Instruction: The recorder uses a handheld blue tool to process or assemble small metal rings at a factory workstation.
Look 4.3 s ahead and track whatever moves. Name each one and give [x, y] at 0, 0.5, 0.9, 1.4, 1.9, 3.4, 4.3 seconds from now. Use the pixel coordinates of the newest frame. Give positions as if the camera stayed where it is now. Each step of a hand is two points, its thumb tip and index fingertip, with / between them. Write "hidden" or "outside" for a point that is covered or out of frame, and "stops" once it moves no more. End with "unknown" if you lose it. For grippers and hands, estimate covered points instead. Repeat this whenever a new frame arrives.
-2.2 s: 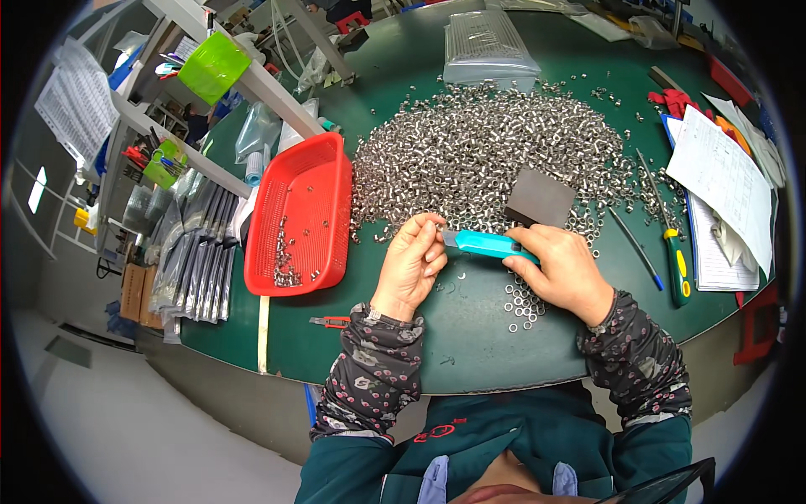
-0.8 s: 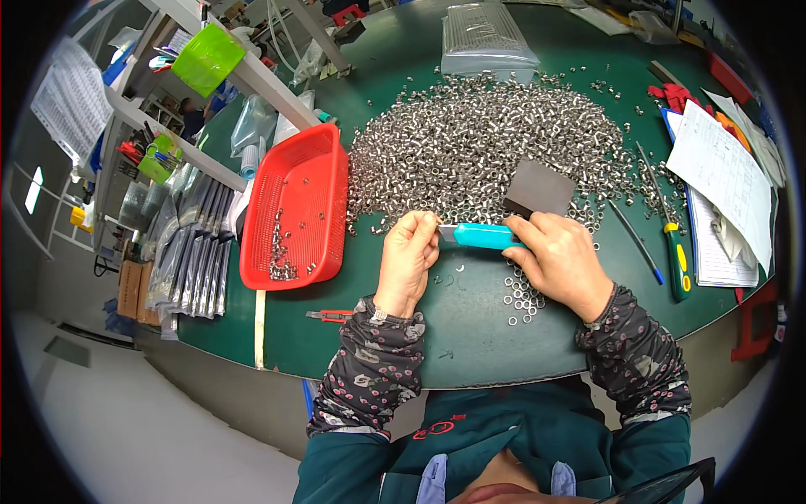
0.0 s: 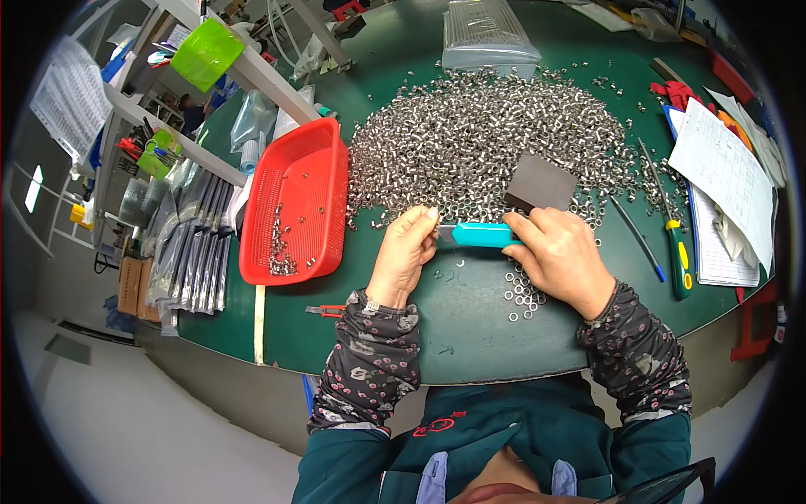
teal utility knife: [489, 234] [488, 238] [487, 243] [487, 244] [494, 239] [489, 232] [500, 216]
small metal ring: [436, 232] [435, 227] [435, 232] [432, 245] [442, 252] [438, 222] [429, 214]
left hand: [431, 208]/[434, 225] [427, 205]/[435, 225] [429, 206]/[428, 235] [440, 225]/[425, 245] [451, 235]/[431, 253] [426, 213]/[436, 213] [415, 204]/[436, 216]
right hand: [512, 252]/[516, 228] [511, 256]/[512, 230] [509, 259]/[508, 240] [513, 258]/[510, 228] [527, 245]/[516, 219] [510, 251]/[511, 226] [518, 234]/[523, 212]

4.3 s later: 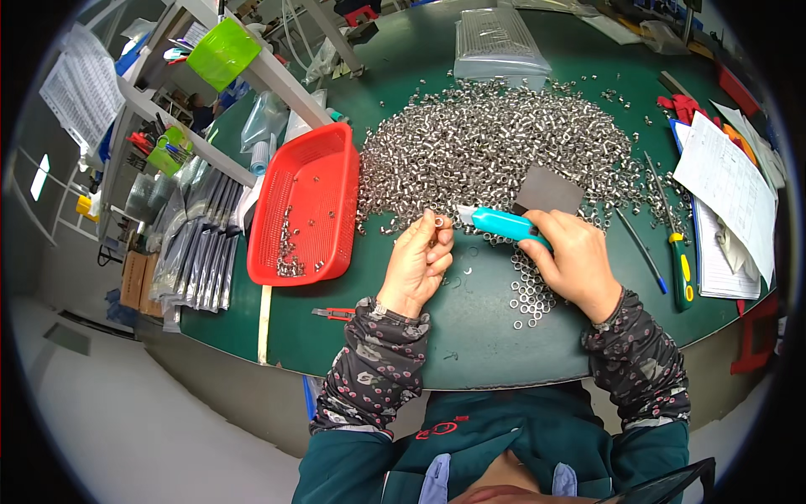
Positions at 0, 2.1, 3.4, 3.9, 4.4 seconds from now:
left hand: [425, 211]/[445, 224] [422, 214]/[439, 214] [427, 217]/[440, 225] [494, 293]/[497, 278] [468, 241]/[469, 242]

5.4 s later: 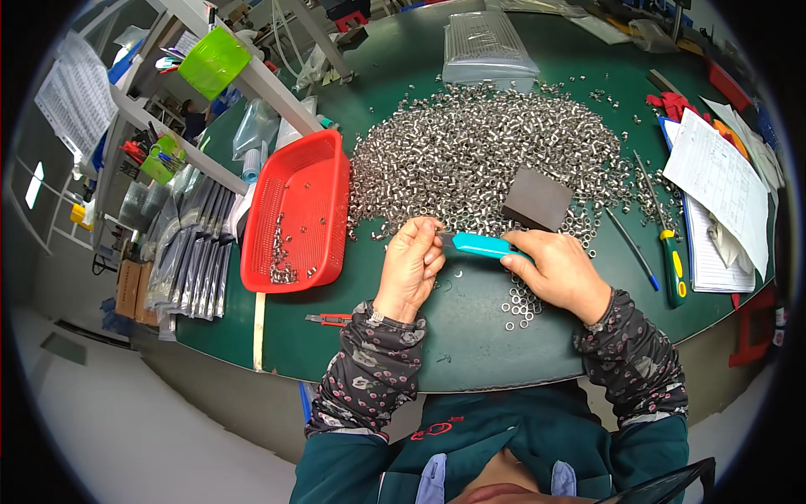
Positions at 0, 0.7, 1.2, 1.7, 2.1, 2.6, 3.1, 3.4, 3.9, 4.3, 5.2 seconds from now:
small metal ring: [440, 231] [437, 229] [436, 232] [436, 236] [437, 233] [436, 242] [435, 255] [441, 263] [451, 268] [432, 231] [438, 234]
left hand: [422, 221]/[435, 225] [425, 220]/[435, 229] [423, 219]/[436, 228] [425, 219]/[434, 231] [426, 216]/[437, 234] [427, 217]/[435, 245] [437, 229]/[433, 253] [447, 240]/[436, 261] [457, 248]/[439, 270] [419, 218]/[431, 236] [427, 226]/[432, 226]
right hand: [506, 261]/[509, 246] [507, 260]/[512, 238] [509, 259]/[512, 237] [508, 261]/[512, 237] [510, 260]/[512, 238] [508, 265]/[508, 247] [510, 267]/[510, 240] [517, 265]/[513, 239] [523, 258]/[518, 233] [515, 259]/[517, 232] [506, 261]/[506, 243]

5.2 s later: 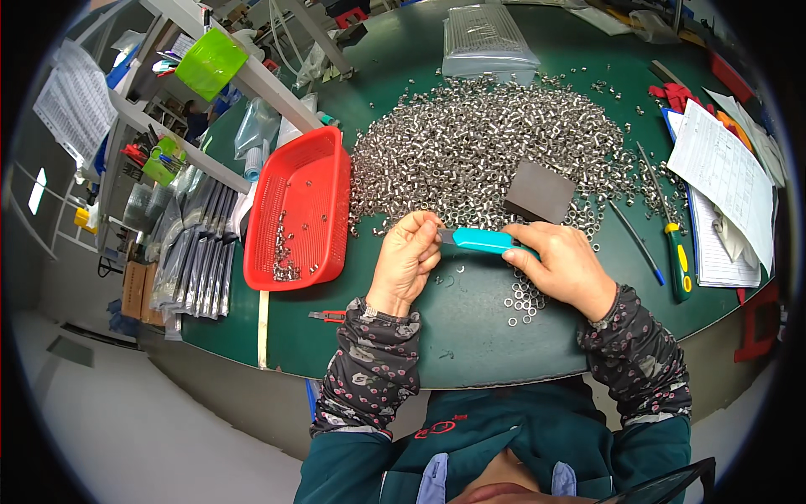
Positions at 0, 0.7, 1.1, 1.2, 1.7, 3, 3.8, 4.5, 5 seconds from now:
teal utility knife: [489, 241] [497, 229] [497, 261] [493, 242] [492, 243] [495, 232] [490, 244] [496, 228] [498, 225]
small metal ring: [440, 229] [438, 222] [430, 218] [430, 218] [442, 229] [423, 222] [436, 233] [433, 225] [431, 217]
left hand: [428, 222]/[434, 221] [419, 216]/[433, 217] [415, 212]/[426, 216] [414, 213]/[425, 215] [428, 221]/[436, 224] [405, 206]/[427, 227] [424, 211]/[431, 237] [418, 210]/[432, 231] [416, 212]/[434, 208]
right hand: [508, 256]/[508, 237] [519, 247]/[524, 221] [517, 267]/[519, 245] [517, 257]/[525, 238] [511, 258]/[517, 240] [517, 250]/[526, 227] [512, 259]/[517, 236] [517, 246]/[525, 226] [517, 244]/[527, 224]

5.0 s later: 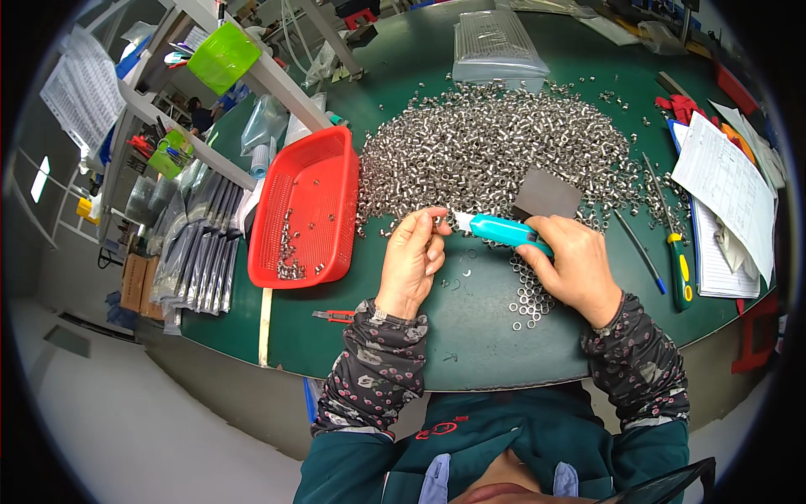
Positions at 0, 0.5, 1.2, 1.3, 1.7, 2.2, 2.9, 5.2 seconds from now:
left hand: [424, 215]/[442, 211] [431, 217]/[439, 212] [438, 221]/[436, 226] [439, 222]/[437, 227] [431, 219]/[431, 226] [432, 218]/[437, 215] [440, 223]/[438, 210] [480, 243]/[482, 237]
right hand: [523, 250]/[533, 231] [522, 253]/[531, 233] [516, 261]/[529, 248] [516, 261]/[528, 248] [523, 244]/[535, 229] [518, 252]/[530, 237] [515, 258]/[530, 250] [526, 242]/[535, 224]

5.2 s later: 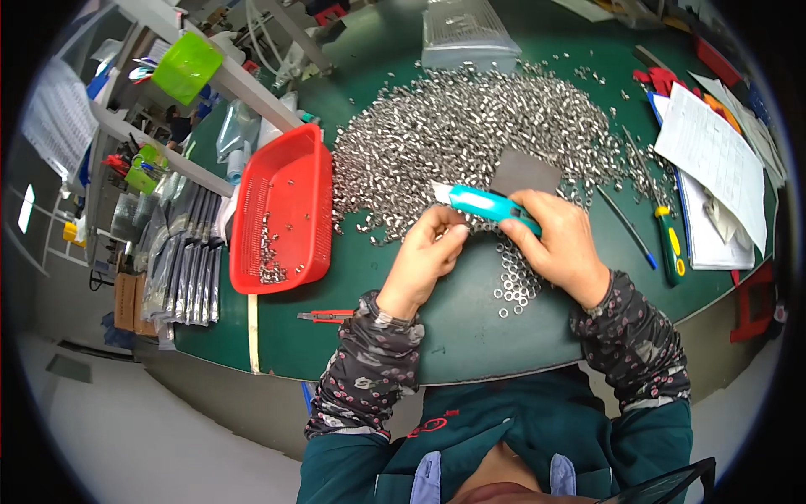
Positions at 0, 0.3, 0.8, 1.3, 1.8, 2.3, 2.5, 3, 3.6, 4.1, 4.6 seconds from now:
teal utility knife: [486, 205] [485, 213] [483, 220] [481, 223] [477, 230] [475, 232] [475, 230] [477, 227] [476, 228] [479, 230] [481, 224]
small metal ring: hidden [429, 213] [428, 213] [424, 213] [425, 215] [426, 217] [426, 218] [425, 219] [424, 225] [427, 235] [424, 216]
left hand: [460, 230]/[461, 224] [417, 212]/[424, 205] [413, 210]/[425, 204] [410, 208]/[419, 202] [410, 208]/[420, 205] [412, 209]/[422, 209] [412, 209]/[422, 211] [412, 210]/[423, 214] [414, 207]/[423, 221] [423, 215]/[425, 234] [411, 211]/[422, 208]
right hand: [505, 226]/[514, 207] [503, 231]/[512, 212] [501, 236]/[511, 221] [499, 238]/[512, 227] [496, 242]/[510, 236] [493, 245]/[502, 236] [493, 246]/[503, 234] [496, 242]/[507, 226] [500, 245]/[509, 226] [505, 242]/[505, 216] [502, 241]/[510, 219]

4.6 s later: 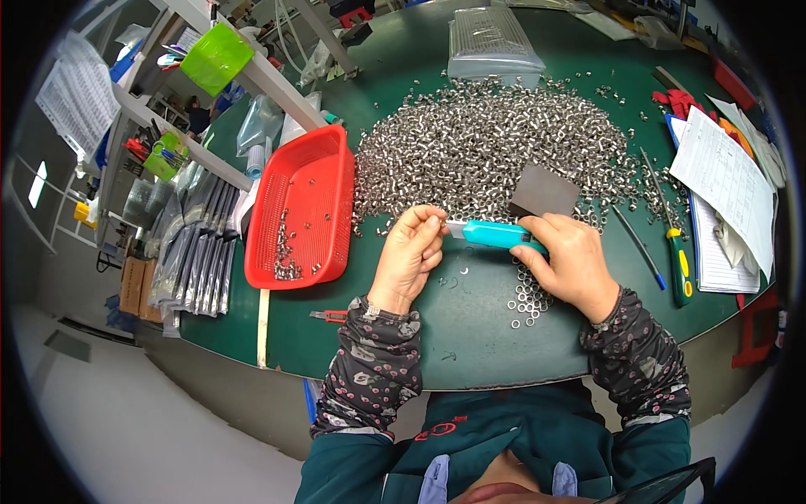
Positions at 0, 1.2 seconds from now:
right hand: [518, 252]/[527, 231] [509, 257]/[512, 250]

